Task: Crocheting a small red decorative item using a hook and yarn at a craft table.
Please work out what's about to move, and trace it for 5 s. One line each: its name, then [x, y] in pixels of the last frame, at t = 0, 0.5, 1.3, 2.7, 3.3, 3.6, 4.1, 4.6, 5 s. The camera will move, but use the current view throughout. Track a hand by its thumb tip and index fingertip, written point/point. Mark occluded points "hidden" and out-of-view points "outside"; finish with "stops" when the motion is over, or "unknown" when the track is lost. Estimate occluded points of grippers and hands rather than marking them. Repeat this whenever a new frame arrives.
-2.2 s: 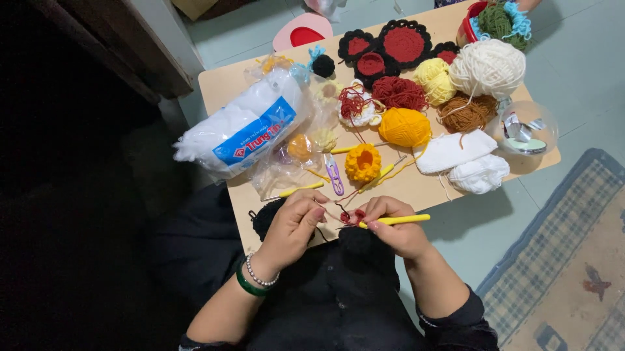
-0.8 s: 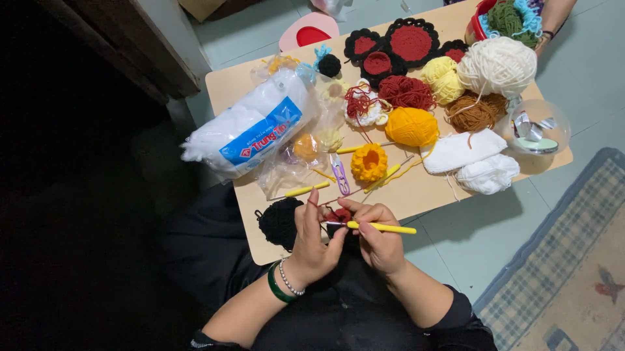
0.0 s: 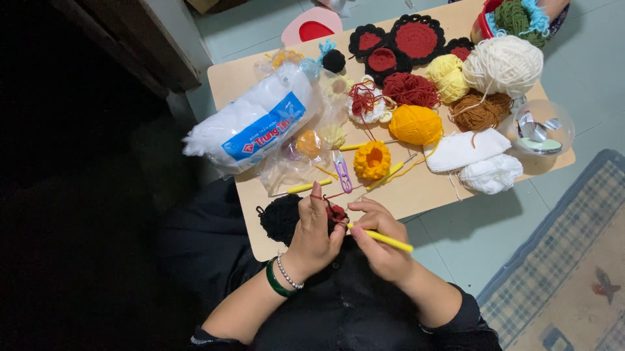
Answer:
yellow crochet hook: [378, 237] [385, 222] [390, 224] [408, 213] [409, 204] [406, 206] [406, 206] [382, 217] [392, 208]
small red and black crochet piece: [336, 220] [341, 224] [348, 232] [368, 229] [370, 220] [365, 222] [365, 217] [339, 216] [352, 215]
left hand: [341, 222]/[313, 184] [352, 239]/[314, 185] [319, 227]/[322, 203] [316, 202]/[321, 204] [305, 231]/[313, 214] [350, 235]/[343, 228] [364, 240]/[352, 191] [355, 220]/[335, 175] [328, 211]/[330, 197]
right hand: [352, 228]/[355, 233] [368, 220]/[369, 220] [363, 223]/[369, 228] [380, 217]/[385, 222] [379, 208]/[384, 211] [377, 211]/[380, 215] [379, 208]/[384, 210] [357, 212]/[360, 216] [370, 204]/[375, 207]

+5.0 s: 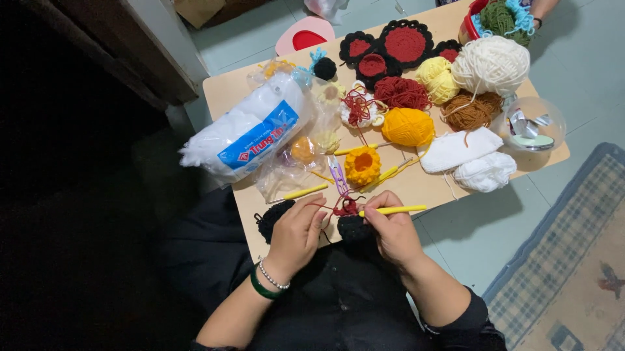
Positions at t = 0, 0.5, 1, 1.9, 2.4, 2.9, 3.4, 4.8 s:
yellow crochet hook: [389, 211] [388, 212] [386, 215] [393, 220] [395, 221] [395, 228] [408, 228] [395, 241]
small red and black crochet piece: [350, 218] [348, 221] [342, 223] [342, 239] [340, 245] [343, 245] [338, 248] [334, 244]
left hand: [325, 215]/[326, 201] [349, 232]/[340, 207] [352, 237]/[309, 189] [345, 250]/[327, 194] [338, 254]/[340, 201] [336, 240]/[334, 200] [325, 237]/[329, 201] [321, 237]/[318, 205]
right hand: [367, 208]/[372, 210] [363, 211]/[368, 212] [361, 214]/[366, 218] [377, 228]/[375, 225] [377, 231]/[375, 228] [373, 235]/[370, 233] [385, 232]/[382, 229] [369, 242]/[368, 239]

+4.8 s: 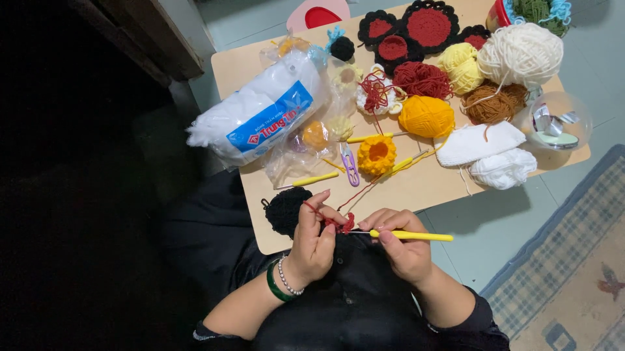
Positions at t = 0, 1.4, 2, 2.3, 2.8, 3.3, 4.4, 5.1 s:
yellow crochet hook: [406, 235] [347, 244] [356, 233] [356, 228] [425, 224] [420, 239] [409, 237] [401, 226]
left hand: [329, 226]/[328, 193] [335, 233]/[337, 200] [335, 236]/[340, 203] [343, 237]/[337, 197] [334, 233]/[336, 198] stops
right hand: [379, 234]/[378, 231] [351, 240]/[351, 238] [357, 235]/[349, 233] [357, 231]/[349, 228] [434, 219]/[392, 214] [430, 244]/[391, 235] [411, 238]/[383, 234] [403, 220]/[383, 223]

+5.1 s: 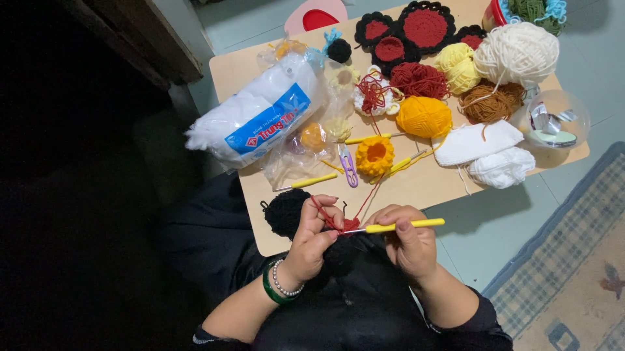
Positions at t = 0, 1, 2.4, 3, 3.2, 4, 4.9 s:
yellow crochet hook: [400, 226] [410, 228] [381, 231] [382, 228] [382, 229] [404, 208] [395, 202]
small red and black crochet piece: [345, 236] [354, 240] [339, 229] [347, 222] [348, 225] [362, 213] [363, 214]
left hand: [335, 233]/[333, 201] [344, 241]/[347, 208] [347, 236]/[306, 213] [331, 234]/[352, 221] [324, 226]/[345, 214] [338, 221]/[334, 222] [338, 200]/[343, 185]
right hand: [402, 220]/[383, 224] [401, 231]/[391, 229] [361, 226]/[367, 227] [358, 220]/[368, 226] [358, 219]/[370, 226] [381, 200]/[393, 208] [375, 199]/[383, 203]

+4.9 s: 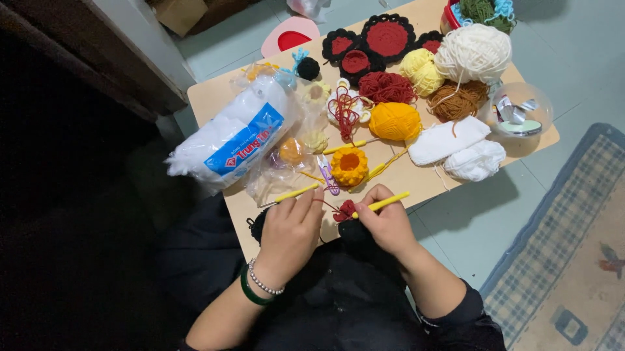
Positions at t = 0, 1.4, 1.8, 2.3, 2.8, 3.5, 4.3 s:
yellow crochet hook: [379, 205] [370, 209] [360, 215] [376, 226] [388, 238] [395, 238] [363, 213]
small red and black crochet piece: [349, 220] [330, 210] [324, 208] [327, 221] [326, 232] [330, 239] [330, 224]
left hand: [320, 208]/[323, 193] [326, 216]/[277, 190] [318, 210]/[258, 184] [326, 226]/[265, 181] [325, 237]/[277, 183] [326, 243]/[292, 184] [331, 229]/[305, 180]
right hand: [359, 204]/[367, 208] [359, 202]/[353, 206] [356, 214]/[345, 204] [360, 230]/[351, 223] [367, 242]/[357, 237] [375, 242]/[364, 239] [359, 211]/[349, 211]

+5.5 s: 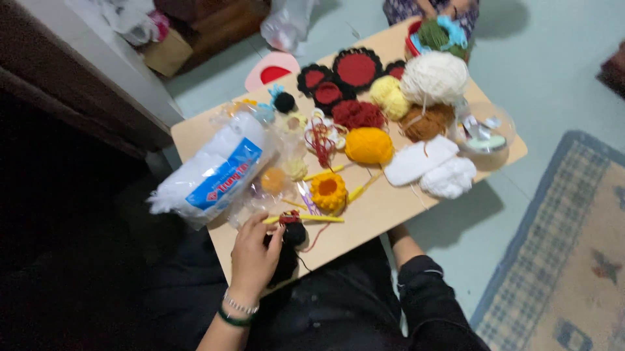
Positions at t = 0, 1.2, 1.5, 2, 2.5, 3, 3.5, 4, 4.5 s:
left hand: [281, 230]/[276, 230] [161, 261]/[151, 271] [156, 267]/[149, 272] [158, 266]/[151, 271] [157, 269]/[147, 272] [157, 269]/[149, 273] [157, 267]/[148, 272] [159, 266]/[150, 269] [159, 264]/[151, 268]
right hand: [379, 225]/[382, 226] [380, 243]/[396, 231] [384, 244]/[398, 232] [380, 244]/[399, 231] [380, 239]/[403, 237] [377, 240]/[401, 237] [375, 245]/[405, 238] [383, 258]/[407, 251] [386, 263]/[409, 254]

